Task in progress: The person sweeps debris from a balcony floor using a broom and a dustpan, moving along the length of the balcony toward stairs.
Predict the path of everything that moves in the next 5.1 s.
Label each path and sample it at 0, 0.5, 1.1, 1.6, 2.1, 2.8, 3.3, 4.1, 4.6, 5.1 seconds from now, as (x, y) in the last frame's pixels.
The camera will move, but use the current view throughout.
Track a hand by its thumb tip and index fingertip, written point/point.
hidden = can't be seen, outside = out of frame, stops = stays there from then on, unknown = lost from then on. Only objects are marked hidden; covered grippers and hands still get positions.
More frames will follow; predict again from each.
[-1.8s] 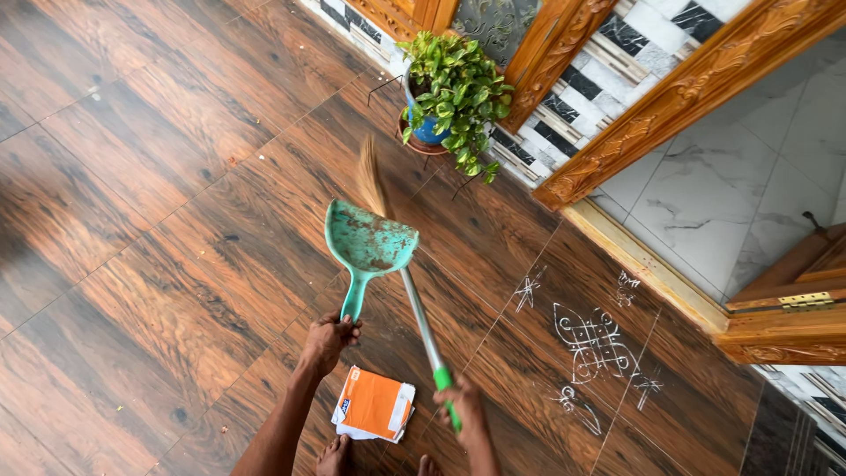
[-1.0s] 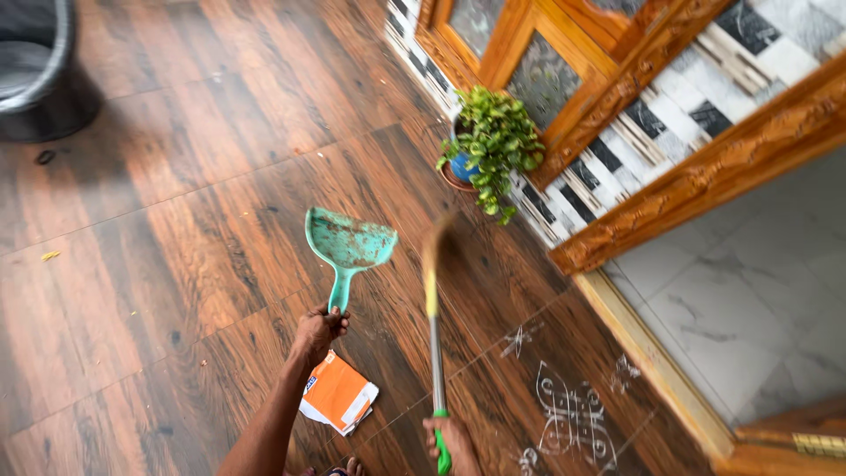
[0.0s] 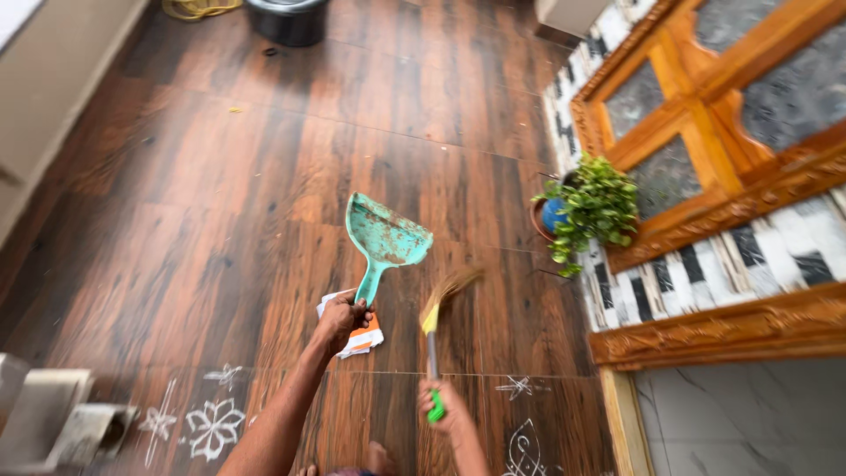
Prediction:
mint green dustpan: (386, 238) (387, 259) (367, 309) (344, 408) (326, 434) outside outside outside outside outside
grass broom with green handle: (431, 335) (487, 341) (461, 360) outside (418, 401) outside outside outside outside outside
left hand: (365, 296)/(373, 298) (382, 326)/(387, 319) (384, 375)/(386, 365) (380, 464)/(386, 457) outside outside outside outside outside outside
right hand: (416, 378)/(416, 382) (501, 398)/(501, 398) (506, 427)/(500, 422) outside (482, 442)/(482, 439) outside outside outside outside outside

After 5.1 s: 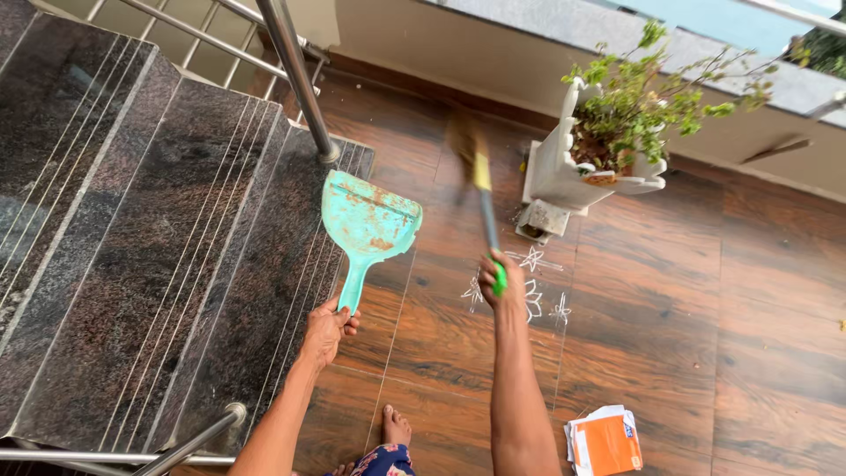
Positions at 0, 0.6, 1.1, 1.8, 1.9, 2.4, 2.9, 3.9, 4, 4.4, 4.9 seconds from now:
mint green dustpan: (369, 223) (387, 253) (379, 288) (471, 386) (476, 390) (508, 410) (538, 415) (548, 357) (551, 356) (577, 368) (619, 408)
grass broom with green handle: (484, 196) (502, 276) (443, 353) outside outside outside outside (661, 409) (664, 412) (665, 403) outside
bright yellow petal scrap: hidden hidden (520, 256) (696, 315) stops
left hand: (349, 307)/(353, 295) (350, 340)/(357, 324) (335, 380)/(340, 358) (429, 467)/(437, 453) (436, 471)/(442, 454) outside/(464, 468) outside/(495, 473) (497, 430)/(498, 409) (501, 430)/(504, 413) (523, 440)/(526, 424) outside/(574, 464)
right hand: (494, 248)/(496, 252) (489, 318)/(480, 320) (419, 417)/(419, 427) outside outside outside outside outside outside outside outside

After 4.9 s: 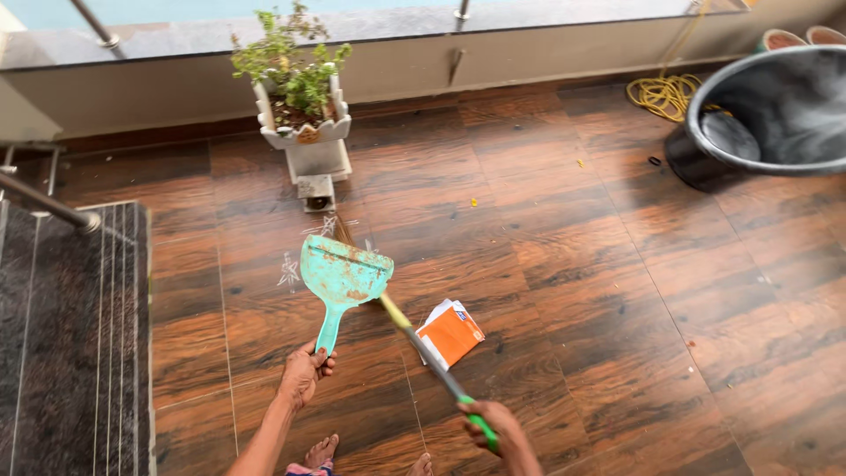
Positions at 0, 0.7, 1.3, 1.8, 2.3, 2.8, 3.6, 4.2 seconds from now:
mint green dustpan: (344, 276) (404, 276) (403, 255) (408, 207) (390, 193) (433, 186) (440, 149) (421, 107)
grass broom with green handle: (407, 329) (531, 312) (518, 308) (429, 250) (495, 258) (370, 195) (359, 155) (442, 102)
bright yellow petal scrap: (475, 202) (475, 202) (475, 202) (475, 202) (568, 250) (613, 299) stops
left hand: (326, 345)/(332, 336) (384, 341)/(389, 332) (380, 311)/(388, 312) (376, 262)/(383, 257) (362, 249)/(370, 245) (398, 232)/(405, 228) (414, 192)/(421, 189) (390, 152)/(397, 153)
right hand: (460, 404)/(464, 407) (531, 421)/(536, 422) (497, 369)/(503, 373) (439, 328)/(440, 330) (457, 316)/(457, 320) (389, 268)/(396, 268) (390, 218)/(395, 220) (417, 169)/(427, 172)

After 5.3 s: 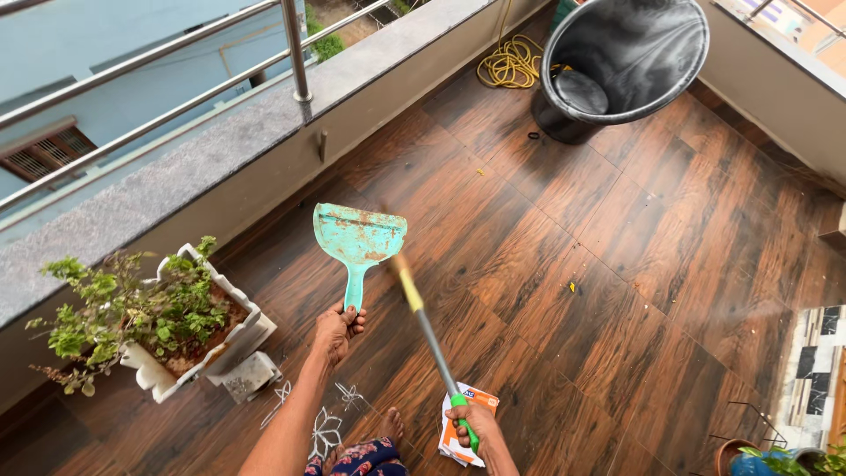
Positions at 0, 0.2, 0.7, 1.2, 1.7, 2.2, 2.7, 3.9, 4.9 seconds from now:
mint green dustpan: (358, 241) (368, 225) (384, 183) (366, 140) (357, 101) (367, 100) (368, 103) (412, 109) (427, 101)
grass broom with green handle: (420, 315) (443, 316) (501, 266) (379, 222) (372, 167) (425, 160) (431, 127) (548, 151) (537, 199)
small black ring: (533, 135) (533, 135) (533, 135) (533, 135) (533, 135) (533, 135) (533, 135) (595, 145) (702, 210)
left hand: (353, 303)/(358, 298) (358, 288)/(363, 286) (374, 245)/(379, 244) (354, 195)/(360, 191) (341, 160)/(345, 155) (350, 156)/(351, 151) (350, 157)/(350, 154) (391, 157)/(392, 155) (394, 155)/(400, 151)
right hand: (447, 411)/(452, 404) (467, 406)/(474, 408) (485, 355)/(493, 351) (390, 271)/(397, 273) (386, 223)/(390, 225) (404, 231)/(411, 233) (402, 185)/(410, 187) (533, 180)/(534, 180) (510, 235)/(516, 240)

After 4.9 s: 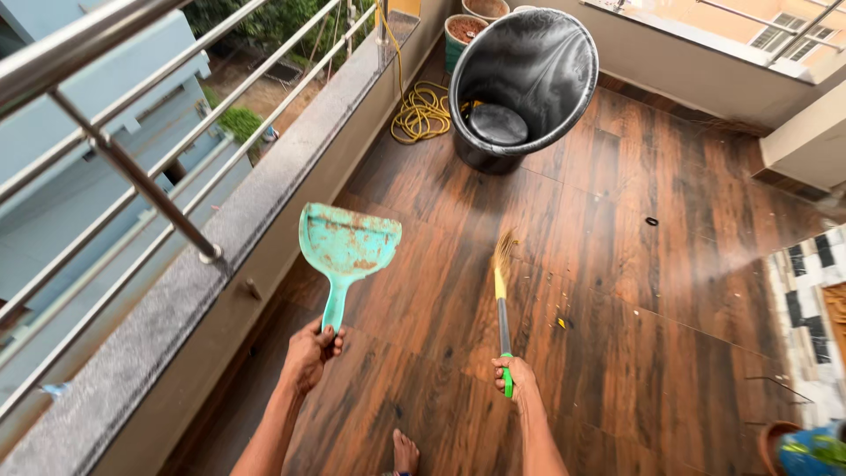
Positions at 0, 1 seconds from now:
mint green dustpan: (348, 247) (444, 288)
grass broom with green handle: (501, 301) (576, 426)
left hand: (330, 325)/(336, 312) (422, 366)/(430, 362)
right hand: (488, 354)/(497, 356) outside

